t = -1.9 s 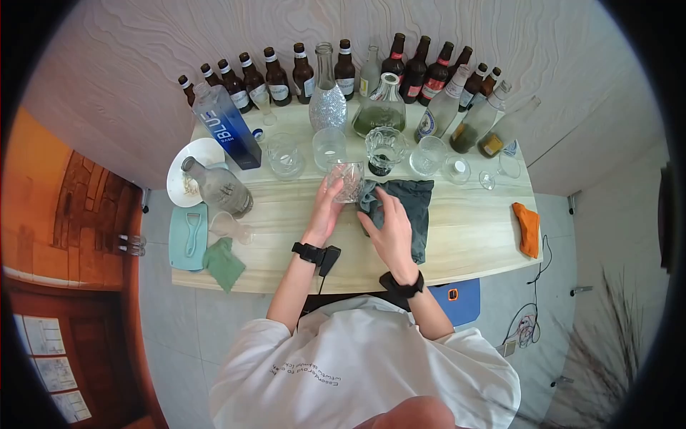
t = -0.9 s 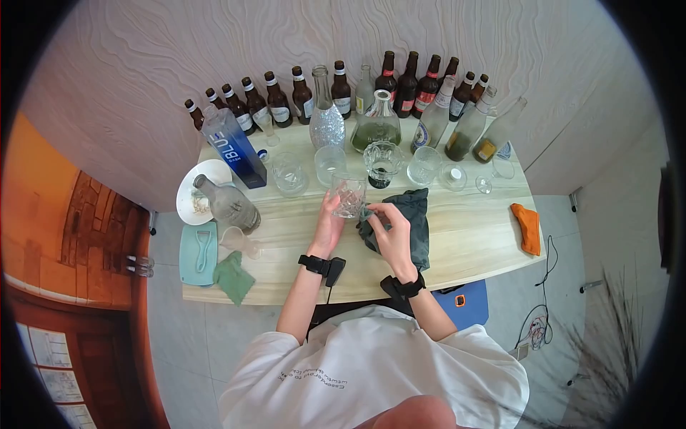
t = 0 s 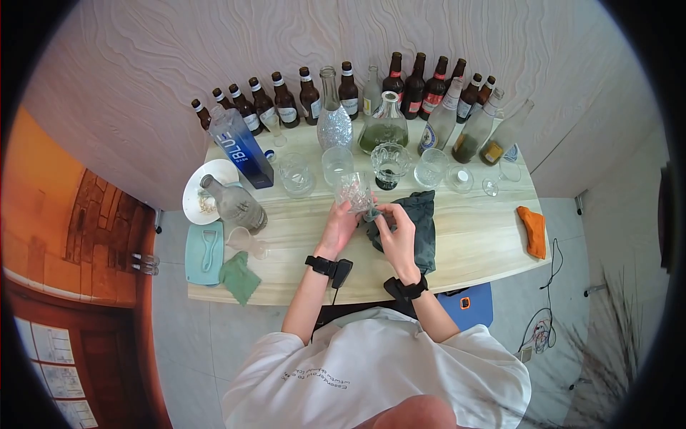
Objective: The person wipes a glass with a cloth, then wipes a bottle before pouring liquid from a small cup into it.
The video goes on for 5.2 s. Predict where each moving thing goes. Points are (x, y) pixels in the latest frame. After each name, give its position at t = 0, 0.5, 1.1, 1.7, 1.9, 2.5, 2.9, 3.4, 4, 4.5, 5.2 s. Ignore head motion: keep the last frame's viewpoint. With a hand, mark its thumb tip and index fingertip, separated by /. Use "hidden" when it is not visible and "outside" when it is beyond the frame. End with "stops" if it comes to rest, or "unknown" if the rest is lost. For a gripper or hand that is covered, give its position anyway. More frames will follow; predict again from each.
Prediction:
clear cut-glass tumbler: (355, 193) (369, 207) (362, 203) (366, 201) (360, 207) (364, 200) (367, 203) (363, 205) (356, 203) (363, 207) (360, 198)
left hand: (345, 201)/(362, 184) (361, 219)/(374, 192) (355, 206)/(364, 187) (360, 208)/(367, 192) (347, 202)/(368, 193) (352, 205)/(368, 188) (350, 205)/(368, 188) (356, 210)/(373, 191) (347, 201)/(363, 187) (355, 208)/(371, 196) (343, 197)/(360, 185)
right hand: (378, 216)/(379, 208) (398, 194)/(398, 185) (377, 217)/(381, 206) (377, 214)/(381, 206) (386, 196)/(391, 189) (378, 211)/(383, 204) (390, 202)/(395, 195) (388, 199)/(392, 193) (368, 223)/(373, 206) (379, 209)/(383, 198) (370, 219)/(373, 211)

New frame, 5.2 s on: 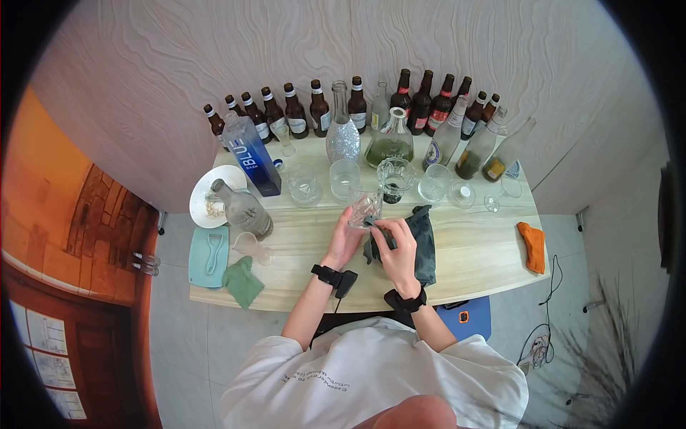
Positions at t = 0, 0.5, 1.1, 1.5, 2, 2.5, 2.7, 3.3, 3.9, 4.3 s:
left hand: (349, 208)/(366, 197) (357, 215)/(374, 200) (359, 222)/(369, 197) (349, 209)/(370, 199) (361, 221)/(374, 200) (353, 217)/(369, 199) stops
right hand: (374, 230)/(378, 223) (394, 207)/(399, 200) (382, 219)/(387, 212) (387, 217)/(393, 211) (388, 211)/(394, 204) (376, 227)/(381, 221) (386, 212)/(392, 205) (380, 224)/(386, 217) (379, 227)/(385, 220) (387, 214)/(393, 207)

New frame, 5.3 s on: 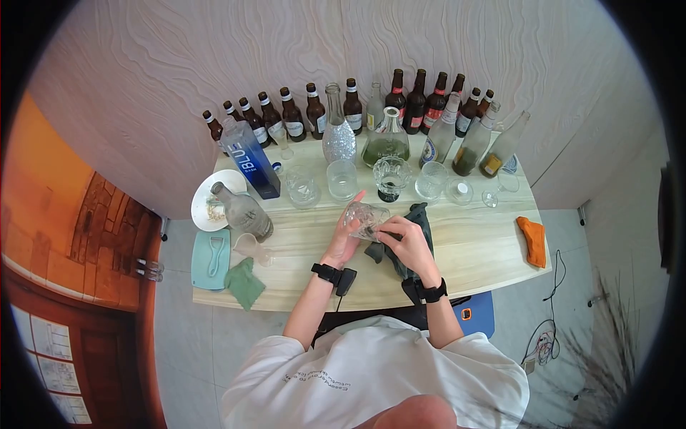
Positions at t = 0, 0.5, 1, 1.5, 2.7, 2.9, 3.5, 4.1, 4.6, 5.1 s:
left hand: (358, 221)/(362, 193) (351, 218)/(359, 196) (354, 224)/(359, 196) (359, 223)/(364, 196) (347, 214)/(359, 195) (335, 208)/(356, 195) (335, 206)/(366, 200) (370, 230)/(365, 201) (345, 212)/(368, 202) (331, 207)/(360, 200)
right hand: (379, 236)/(378, 230) (375, 236)/(375, 230) (372, 230)/(373, 224) (376, 221)/(378, 216) (367, 234)/(369, 227) (392, 224)/(395, 222) (383, 201)/(386, 197) (388, 206)/(391, 202) (380, 210)/(383, 204) (389, 231)/(392, 227)

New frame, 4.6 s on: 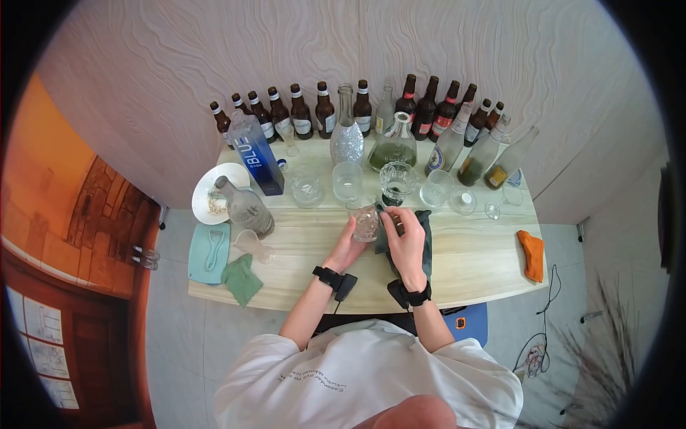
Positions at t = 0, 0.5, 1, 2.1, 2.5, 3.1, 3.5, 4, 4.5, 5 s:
clear cut-glass tumbler: (367, 223) (360, 215) (364, 225) (356, 209) (369, 221) (361, 216) (364, 217) (356, 210) (368, 220) (358, 208)
left hand: (349, 214)/(372, 206) (335, 208)/(365, 203) (360, 224)/(375, 210) (355, 219)/(365, 204) (360, 222)/(372, 206) (347, 214)/(369, 204) (356, 223)/(370, 205) (342, 214)/(358, 200) (366, 231)/(374, 207) (342, 212)/(365, 208)
right hand: (385, 216)/(389, 210) (392, 237)/(395, 233) (379, 212)/(384, 206) (375, 225)/(378, 217) (391, 216)/(394, 210) (383, 224)/(386, 217) (379, 213)/(381, 206) (376, 238)/(378, 232) (385, 209)/(389, 203) (372, 239)/(374, 231)

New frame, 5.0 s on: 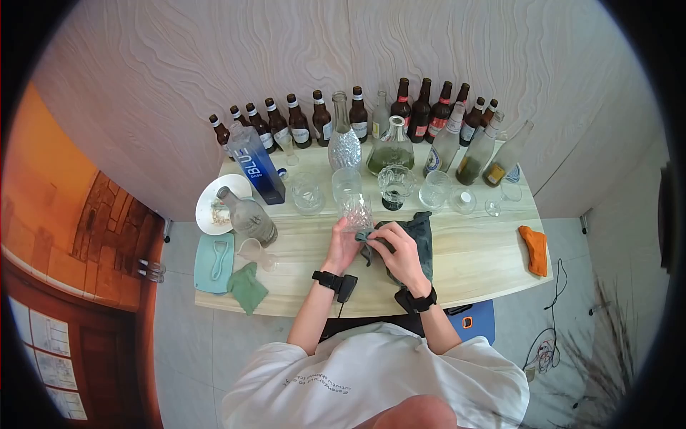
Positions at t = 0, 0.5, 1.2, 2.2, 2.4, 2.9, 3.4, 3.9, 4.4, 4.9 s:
clear cut-glass tumbler: (358, 212) (365, 226) (366, 227) (366, 224) (362, 218) (363, 222) (355, 212) (358, 213) (363, 224) (361, 219)
left hand: (342, 217)/(365, 212) (360, 229)/(372, 209) (353, 227)/(372, 213) (362, 228)/(373, 212) (351, 219)/(365, 211) (355, 225)/(370, 209) (338, 215)/(361, 205) (342, 216)/(365, 210) (366, 232)/(369, 202) (353, 223)/(362, 203)
right hand: (372, 241)/(374, 234) (377, 218)/(381, 211) (379, 216)/(382, 210) (380, 216)/(383, 210) (373, 234)/(377, 228) (381, 218)/(385, 213) (366, 237)/(368, 230) (366, 236)/(370, 229) (382, 223)/(386, 218) (376, 227)/(380, 222)

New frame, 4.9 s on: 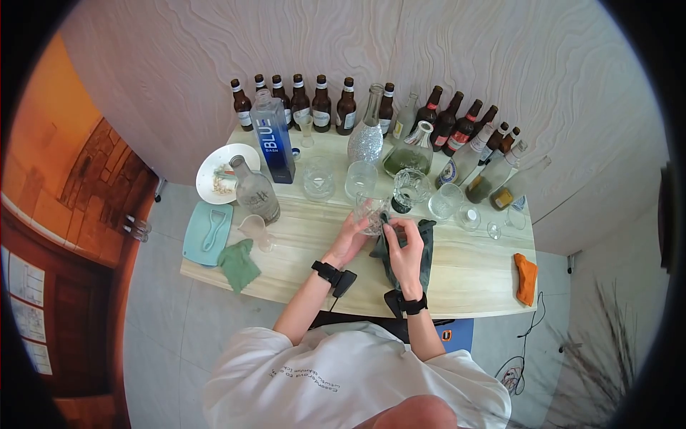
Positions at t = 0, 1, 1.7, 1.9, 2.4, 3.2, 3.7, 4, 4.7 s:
clear cut-glass tumbler: (372, 217) (376, 216) (376, 219) (380, 224) (377, 222) (370, 216) (379, 225) (391, 234) (492, 211)
left hand: (365, 219)/(375, 200) (363, 218)/(379, 205) (369, 224)/(376, 203) (369, 230)/(377, 204) (367, 214)/(375, 199) (361, 212)/(366, 193) (363, 216)/(381, 209) (368, 219)/(390, 217) (368, 215)/(383, 206)
right hand: (388, 227)/(392, 223) (397, 220)/(402, 216) (404, 223)/(409, 220) (408, 225)/(411, 223) (399, 224)/(403, 220) (386, 237)/(390, 232) (378, 245)/(411, 205) (377, 247)/(406, 212) (477, 210)/(504, 204)

